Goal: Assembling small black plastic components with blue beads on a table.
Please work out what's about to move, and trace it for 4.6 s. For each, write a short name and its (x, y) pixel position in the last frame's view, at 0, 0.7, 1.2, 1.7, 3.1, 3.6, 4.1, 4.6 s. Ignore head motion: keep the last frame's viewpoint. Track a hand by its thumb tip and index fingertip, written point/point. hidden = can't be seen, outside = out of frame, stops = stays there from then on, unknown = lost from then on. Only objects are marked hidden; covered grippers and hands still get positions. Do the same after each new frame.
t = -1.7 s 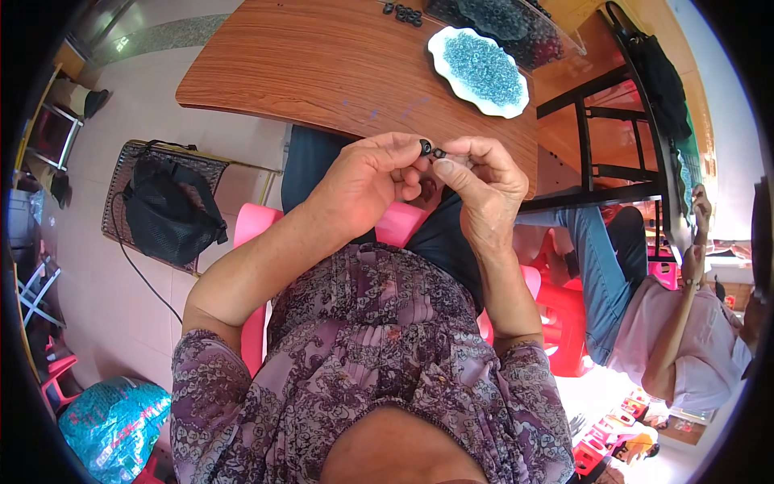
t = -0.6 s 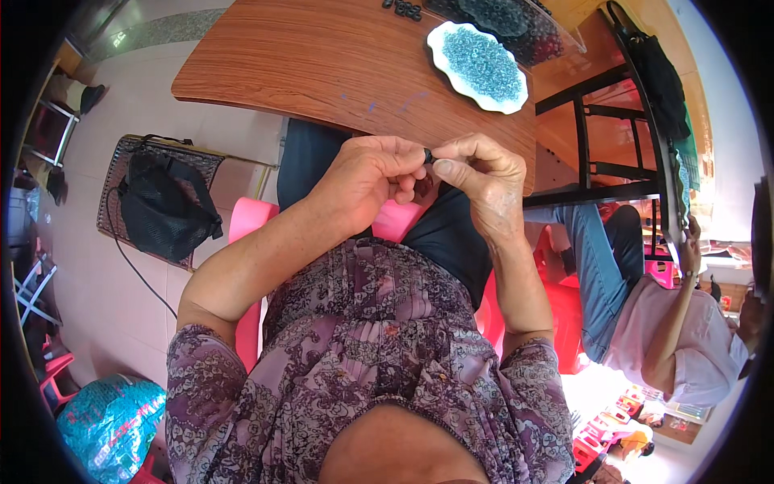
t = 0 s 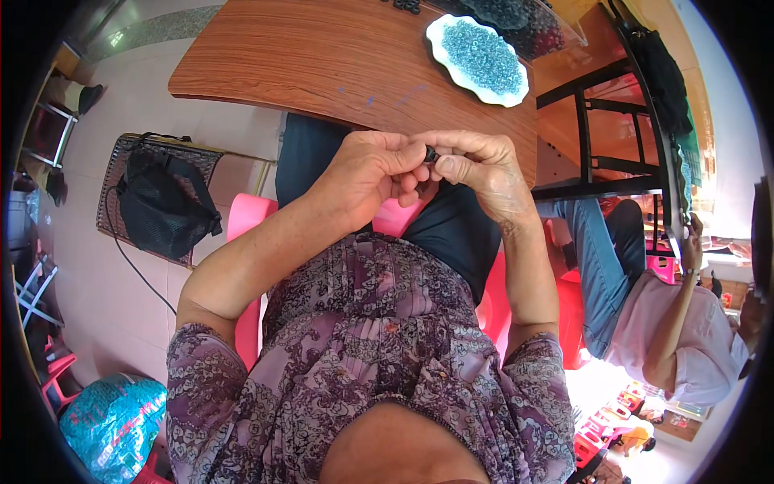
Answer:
left hand: (418, 143)/(422, 159) (421, 144)/(426, 159) outside outside (418, 115)/(426, 94) (415, 117)/(425, 98) (404, 115)/(412, 101) (405, 118)/(412, 103)
right hand: (437, 163)/(427, 143) (429, 156)/(420, 145) (452, 136)/(443, 122) (451, 136)/(441, 129) (434, 101)/(429, 93) (435, 114)/(430, 109) (427, 114)/(422, 107) (429, 113)/(417, 105)

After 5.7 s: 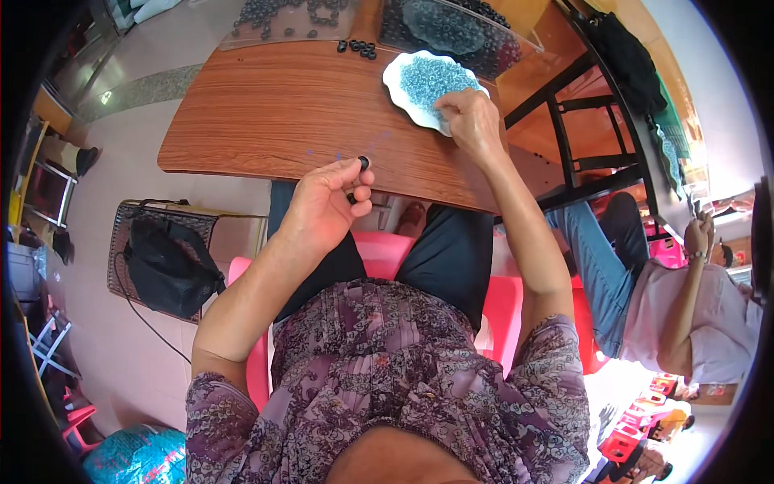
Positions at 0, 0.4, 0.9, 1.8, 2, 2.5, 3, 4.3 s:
black plastic round housing: (363, 162) (364, 162) (369, 164) (379, 169) (381, 169) (372, 168) (360, 157) (387, 177)
small black plastic ring cap: (351, 197) (349, 198) (350, 199) (358, 202) (357, 204) (354, 201) (358, 193) (394, 177)
left hand: (353, 161)/(358, 165) (354, 161)/(362, 164) (358, 162)/(365, 165) (369, 167)/(375, 169) (369, 168)/(378, 168) (361, 165)/(368, 169) (346, 154)/(366, 157) (380, 180)/(385, 168)
right hand: (443, 107)/(439, 101) (438, 114)/(428, 109) (440, 122)/(429, 118) (397, 157)/(392, 153) (394, 167)/(388, 159) (390, 179)/(373, 157) (384, 192)/(373, 176) (401, 184)/(401, 168)

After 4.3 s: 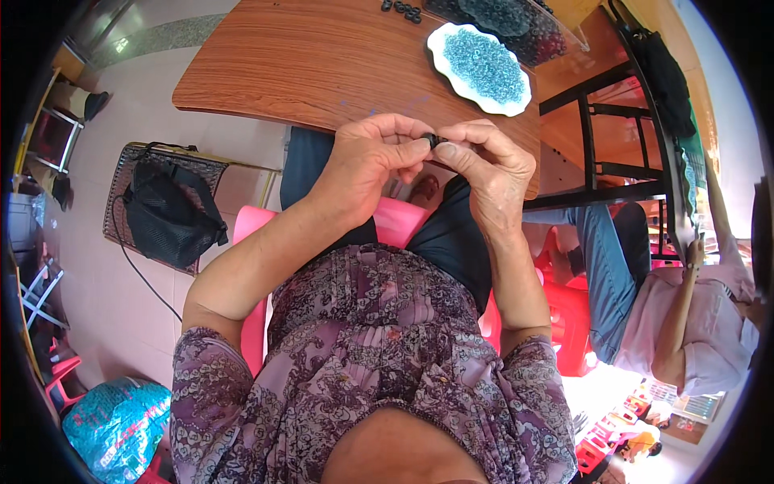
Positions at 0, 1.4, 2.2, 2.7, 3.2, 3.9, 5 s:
black plastic round housing: (429, 140) (441, 182) hidden hidden hidden hidden hidden
small black plastic ring cap: (437, 142) (445, 184) hidden hidden hidden hidden hidden
black plastic round housing: (386, 7) (386, 7) (386, 7) (386, 7) hidden hidden (438, 107)
left hand: (423, 142)/(428, 131) (439, 185)/(444, 177) outside outside (379, 12)/outside (378, 27)/(383, 16) (431, 107)/(436, 106)
right hand: (443, 150)/(447, 134) (446, 189)/(435, 172) (439, 141)/(429, 123) (439, 147)/(428, 137) (435, 146)/(426, 138) (436, 144)/(427, 136) (447, 114)/(444, 96)

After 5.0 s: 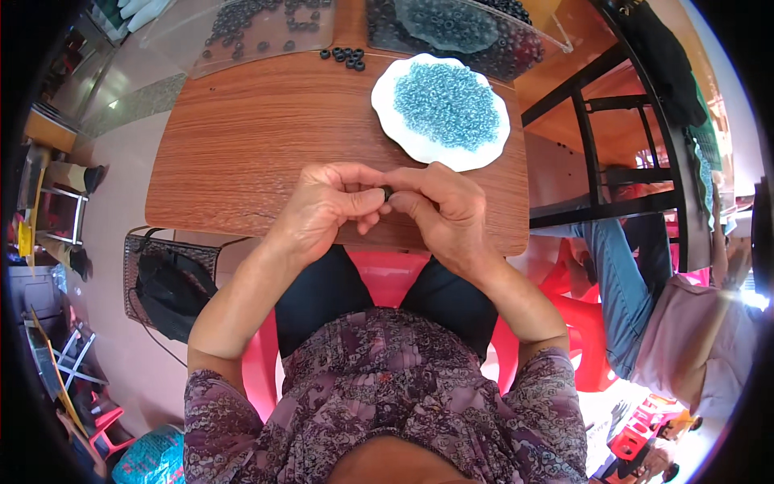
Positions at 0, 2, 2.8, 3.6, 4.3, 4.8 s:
black plastic round housing: (387, 192) (369, 171) (367, 168) (366, 165) (329, 142) (308, 132)
left hand: (381, 191)/(390, 183) (372, 171)/(378, 170) (369, 171)/(378, 166) (366, 167)/(379, 161) (336, 144)/(346, 139) (322, 131)/(329, 128)
right hand: (400, 196)/(391, 178) (449, 151)/(430, 140) (445, 143)/(437, 136) (432, 154)/(426, 147) (383, 171)/(366, 141) (368, 111)/(370, 100)

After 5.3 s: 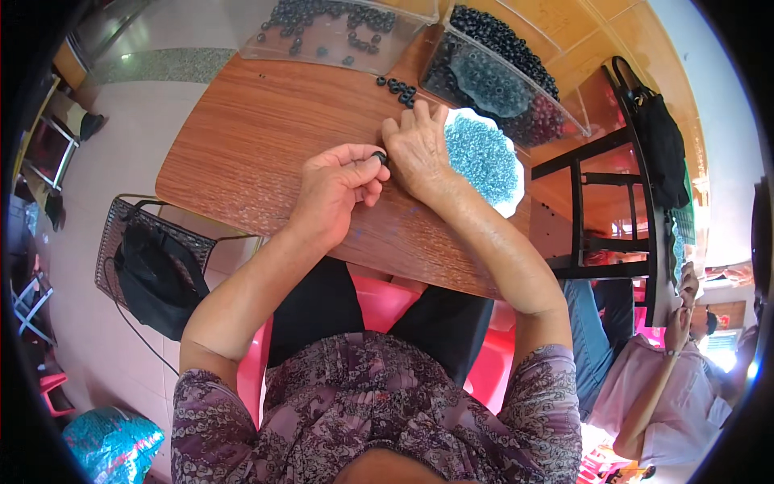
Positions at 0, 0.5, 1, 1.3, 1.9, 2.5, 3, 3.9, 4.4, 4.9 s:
black plastic round housing: (380, 157) (393, 166) (396, 187) (401, 186) (406, 192) (405, 190) (402, 196) stops
translucent blue bead: hidden (405, 169) (407, 179) (408, 186) (407, 188) (405, 191) (403, 197) stops
left hand: (374, 158)/(380, 155) (388, 165)/(394, 160) (394, 190)/(399, 179) (399, 187)/(404, 178) (401, 192)/(408, 186) (400, 190)/(405, 188) (396, 195)/(402, 195) stops
right hand: (394, 142)/(398, 135) (422, 171)/(418, 166) (414, 195)/(410, 190) (419, 189)/(414, 180) (420, 187)/(429, 192) (511, 44)/(505, 40) (518, 68)/(511, 62) (512, 76)/(505, 71) (516, 77)/(510, 77) (486, 75)/(494, 80)

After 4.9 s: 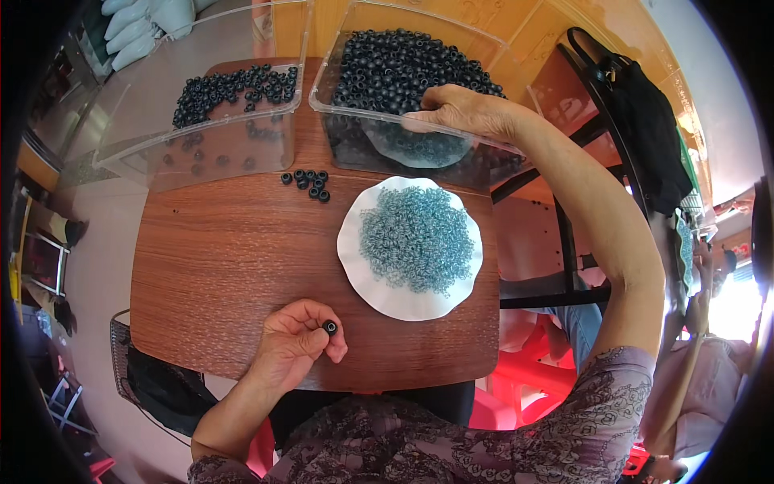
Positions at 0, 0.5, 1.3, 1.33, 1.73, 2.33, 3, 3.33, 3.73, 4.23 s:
black plastic round housing: (330, 327) (331, 326) (331, 326) (331, 326) (333, 325) (333, 326) (330, 309) (331, 319) (353, 336) (429, 358)
small black plastic ring cap: hidden hidden hidden hidden hidden hidden hidden (364, 307) (378, 348) (442, 364)
translucent blue bead: (331, 327) (332, 326) (332, 326) (333, 326) (335, 325) (335, 326) (331, 308) (331, 317) (354, 335) (431, 358)
left hand: (323, 332)/(331, 321) (322, 332)/(331, 320) (324, 332)/(332, 320) (324, 332)/(332, 320) (324, 331)/(336, 322) (326, 329)/(334, 321) (318, 315)/(331, 304) (319, 321)/(333, 310) (345, 340)/(357, 325) (422, 364)/(433, 345)
right hand: (405, 126)/(426, 117) (404, 74)/(412, 95) (413, 102)/(402, 83) (414, 103)/(403, 83) (410, 111)/(398, 95) (407, 99)/(403, 99) (445, 95)/(432, 83) (371, 318)/(360, 304) (380, 358)/(378, 344) (449, 368)/(452, 362)

